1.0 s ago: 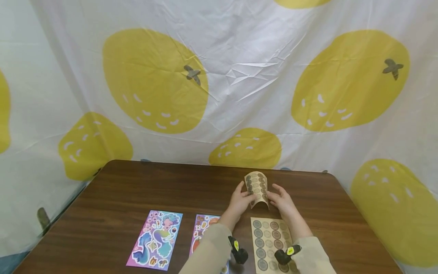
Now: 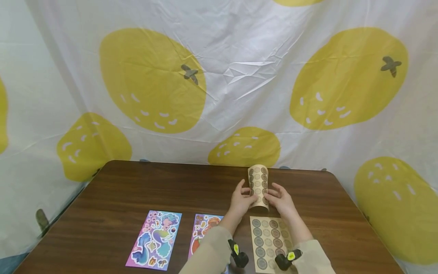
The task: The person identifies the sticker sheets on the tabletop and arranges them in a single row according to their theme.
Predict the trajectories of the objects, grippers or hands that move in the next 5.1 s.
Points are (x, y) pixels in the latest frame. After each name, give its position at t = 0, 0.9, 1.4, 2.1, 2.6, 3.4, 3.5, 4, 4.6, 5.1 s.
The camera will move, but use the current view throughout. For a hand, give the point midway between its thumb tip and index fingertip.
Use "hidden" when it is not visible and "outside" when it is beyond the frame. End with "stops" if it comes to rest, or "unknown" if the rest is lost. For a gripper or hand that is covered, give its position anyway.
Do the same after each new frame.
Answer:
tan sheet of round stickers: (259, 185) (262, 189) (265, 192) (270, 196) (274, 200) (283, 206) (285, 208) (295, 214) (305, 223) (313, 230)
left hand: (251, 184) (253, 186) (254, 187) (258, 189) (261, 192) (267, 197) (268, 197) (276, 203) (284, 211) (291, 217)
right hand: (269, 185) (274, 187) (278, 188) (284, 191) (288, 194) (297, 199) (298, 199) (308, 206) (316, 213) (325, 220)

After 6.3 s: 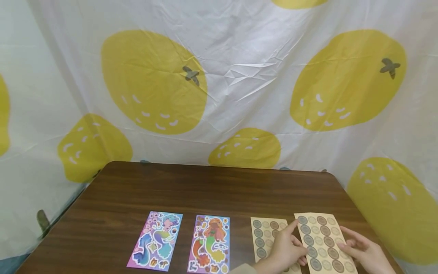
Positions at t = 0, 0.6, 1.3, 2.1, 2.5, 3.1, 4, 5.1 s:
right hand: (335, 230) (331, 229) (331, 233) (328, 235) (327, 235) (326, 235) (326, 235) (327, 223)

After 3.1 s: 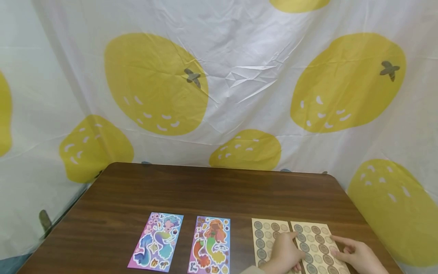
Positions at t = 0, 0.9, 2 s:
left hand: (298, 238) (302, 239) (305, 229)
right hand: (327, 237) (327, 237) (327, 225)

